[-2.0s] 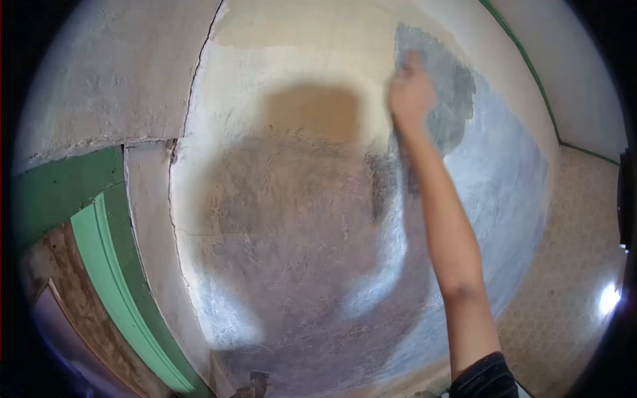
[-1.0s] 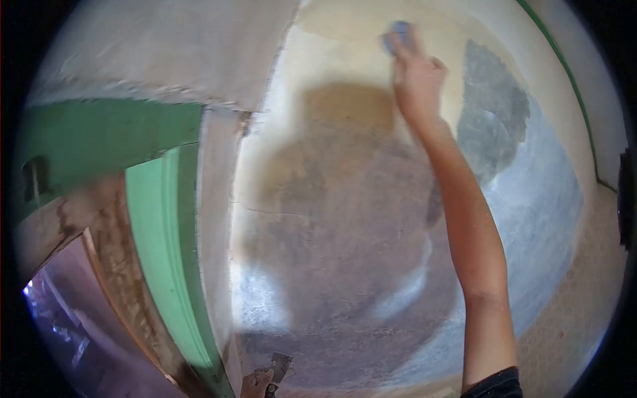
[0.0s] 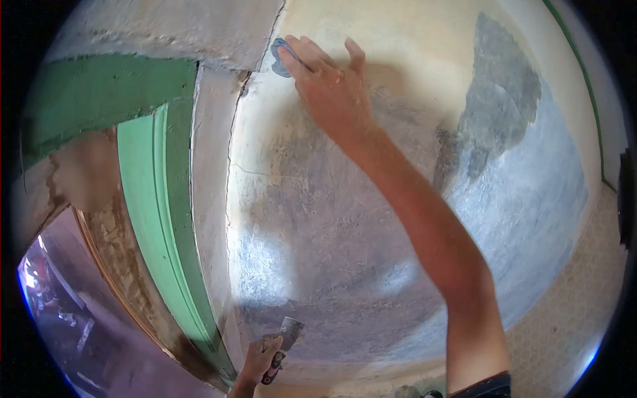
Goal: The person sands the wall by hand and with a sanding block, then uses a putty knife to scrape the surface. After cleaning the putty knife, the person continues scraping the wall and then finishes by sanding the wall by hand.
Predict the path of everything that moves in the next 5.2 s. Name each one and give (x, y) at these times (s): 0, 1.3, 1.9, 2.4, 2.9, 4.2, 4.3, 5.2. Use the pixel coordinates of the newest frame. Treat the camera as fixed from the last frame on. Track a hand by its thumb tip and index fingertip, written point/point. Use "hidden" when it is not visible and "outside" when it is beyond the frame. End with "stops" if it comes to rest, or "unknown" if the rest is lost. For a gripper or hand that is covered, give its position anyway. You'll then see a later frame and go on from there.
blue-grey sanding sponge: (281, 57) (442, 26) (464, 43) (467, 14) (378, 70) outside outside hidden
putty knife with black and red handle: (284, 344) (268, 345) (265, 337) (267, 329) (262, 330) (251, 338) (249, 340) (239, 345)
beige piece of sandpaper: (269, 343) hidden hidden hidden hidden hidden hidden (223, 355)
left hand: (279, 340)/(280, 352) (263, 341)/(264, 346) (259, 335)/(261, 338) (259, 330)/(263, 331) (253, 332)/(258, 334) (240, 342)/(246, 353) (239, 343)/(243, 355) (230, 351)/(237, 362)
right hand: (305, 66)/(290, 47) (435, 50)/(430, 29) (467, 62)/(464, 40) (470, 28)/(466, 11) (396, 89)/(385, 61) outside outside outside

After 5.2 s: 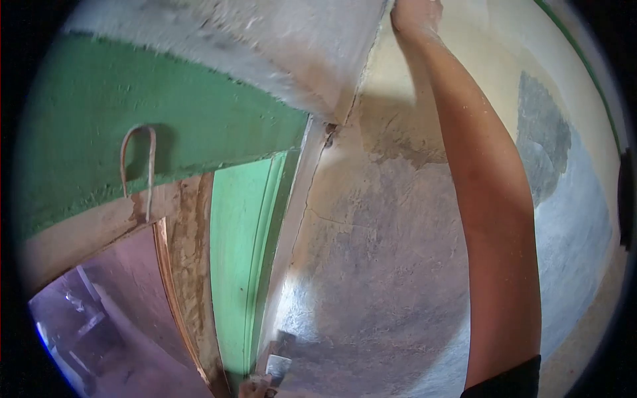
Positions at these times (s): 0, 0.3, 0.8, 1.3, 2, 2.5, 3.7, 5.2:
blue-grey sanding sponge: hidden hidden (384, 119) (449, 130) (538, 160) (541, 156) (566, 143) (502, 161)
putty knife with black and red handle: (276, 374) (276, 379) (305, 375) (320, 372) (354, 376) (387, 374) (356, 387) (331, 386)
beige piece of sandpaper: (257, 381) (256, 379) (287, 375) (308, 367) (340, 371) (372, 371) (340, 390) (316, 386)
left hand: (266, 379)/(270, 389) (270, 378)/(274, 386) (299, 374)/(299, 377) (317, 370)/(316, 375) (352, 370)/(345, 383) (384, 370)/(379, 379) (355, 387)/(354, 389) (328, 385)/(328, 393)
right hand: outside (398, 18)/(395, 17) (403, 134)/(398, 112) (469, 147)/(466, 125) (534, 173)/(536, 160) (540, 173)/(541, 158) (556, 149)/(559, 137) (514, 173)/(519, 154)

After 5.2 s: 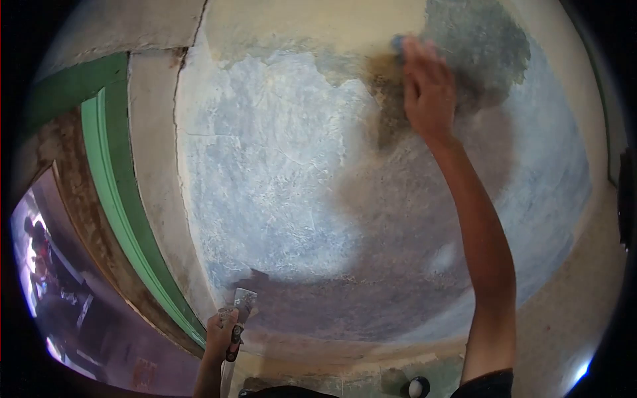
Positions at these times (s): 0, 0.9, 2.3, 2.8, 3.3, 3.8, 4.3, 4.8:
blue-grey sanding sponge: (399, 46) outside outside (369, 61) outside hidden hidden hidden
putty knife with black and red handle: (240, 316) (229, 309) (225, 317) (214, 323) (212, 321) (193, 326) (186, 321) (181, 325)
beige piece of sandpaper: (225, 315) (211, 313) (210, 321) (198, 323) (196, 322) (179, 326) (172, 322) (167, 323)
left hand: (236, 315)/(239, 325) (221, 309)/(223, 319) (217, 317)/(221, 321) (207, 322)/(212, 326) (204, 320)/(210, 322) (188, 323)/(194, 331) (180, 321)/(188, 325) (175, 322)/(182, 329)
right hand: (423, 61)/(426, 36) outside (387, 12)/outside (383, 77)/(373, 43) outside outside outside outside

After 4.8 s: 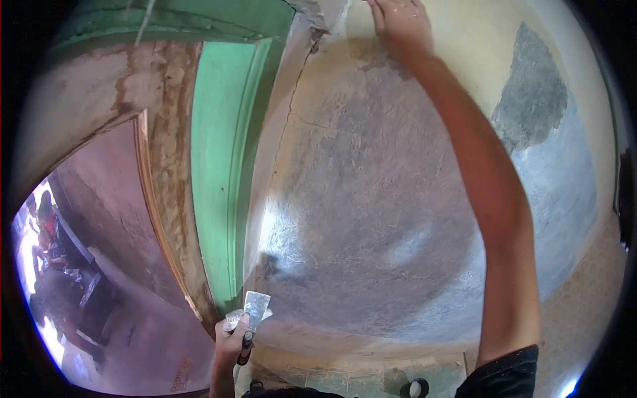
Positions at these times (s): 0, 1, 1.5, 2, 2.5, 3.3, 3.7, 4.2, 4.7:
blue-grey sanding sponge: hidden (487, 36) (527, 48) (478, 4) (541, 117) outside outside outside (453, 397)
putty knife with black and red handle: (252, 320) (258, 315) (265, 308) (267, 301) (262, 295) (366, 347) (398, 368) (381, 394) (385, 387)
beige piece of sandpaper: (234, 319) (239, 315) (245, 309) (246, 303) (244, 292) (363, 336) (399, 358) (382, 386) (386, 380)
left hand: (245, 317)/(252, 324) (251, 310)/(257, 311) (257, 305)/(263, 307) (258, 302)/(261, 304) (255, 292)/(257, 297) (369, 340)/(360, 345) (404, 363)/(396, 367) (387, 392)/(379, 394) (390, 386)/(382, 387)
right hand: outside (486, 54)/(488, 33) (518, 52)/(523, 39) (489, 21)/(485, 5) (538, 125)/(546, 114) outside outside outside outside

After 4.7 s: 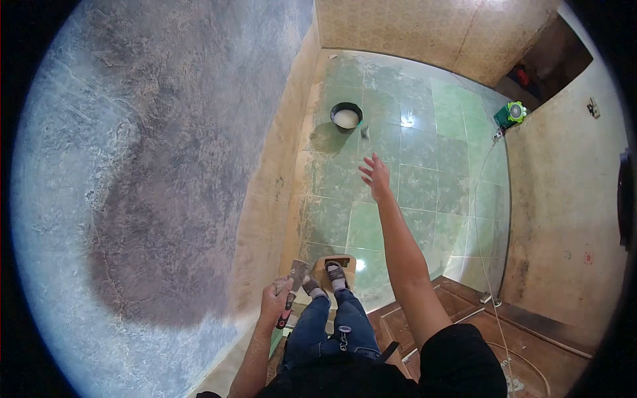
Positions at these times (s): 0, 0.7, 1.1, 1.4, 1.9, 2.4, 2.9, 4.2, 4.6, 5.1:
putty knife with black and red handle: (293, 287) (292, 292) (281, 306) (268, 314) (244, 330) (227, 370) (225, 393) (212, 396) outside outside
beige piece of sandpaper: (281, 285) (282, 289) (289, 285) (283, 300) (255, 312) (235, 356) (237, 380) (208, 383) hidden hidden
left hand: (291, 282)/(293, 284) (292, 286)/(294, 289) (299, 300)/(293, 291) (281, 319)/(277, 304) (254, 334)/(249, 314) (233, 370)/(238, 362) (226, 389)/(234, 389) (214, 394)/(213, 383) outside/(203, 397) (206, 397)/(207, 390)
right hand: (374, 158)/(367, 161) (328, 269)/(324, 275) (300, 276)/(298, 281) (285, 299)/(283, 297) (258, 310)/(267, 307) (234, 353)/(250, 349) (240, 377)/(246, 368) (209, 393)/(211, 385) unknown

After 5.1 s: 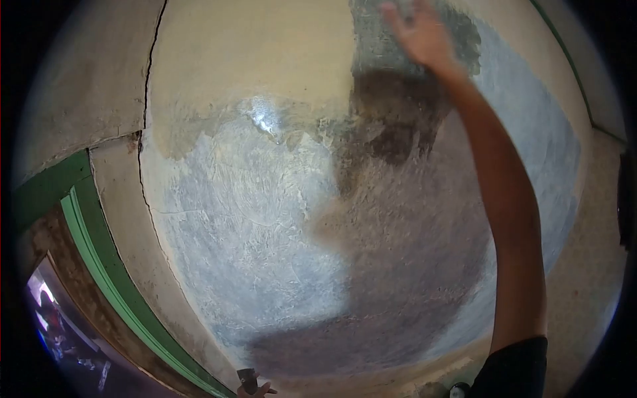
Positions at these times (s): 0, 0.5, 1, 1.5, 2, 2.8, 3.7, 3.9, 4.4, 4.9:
putty knife with black and red handle: (249, 382) (274, 368) (290, 363) (288, 371) (283, 372) (262, 377) (285, 372) (272, 369) (262, 375) (248, 379)
beige piece of sandpaper: (408, 12) (434, 4) hidden hidden hidden (384, 5) (422, 12) (470, 25) (453, 19) (458, 46)
left hand: (266, 385)/(265, 382) (292, 376)/(292, 380) (307, 373)/(305, 365) (307, 378)/(304, 369) (299, 378)/(299, 378) (277, 380)/(277, 389) (300, 377)/(300, 374) (287, 374)/(287, 380) (276, 376)/(277, 385) (261, 382)/(265, 391)
right hand: (395, 7)/outside outside outside outside unknown

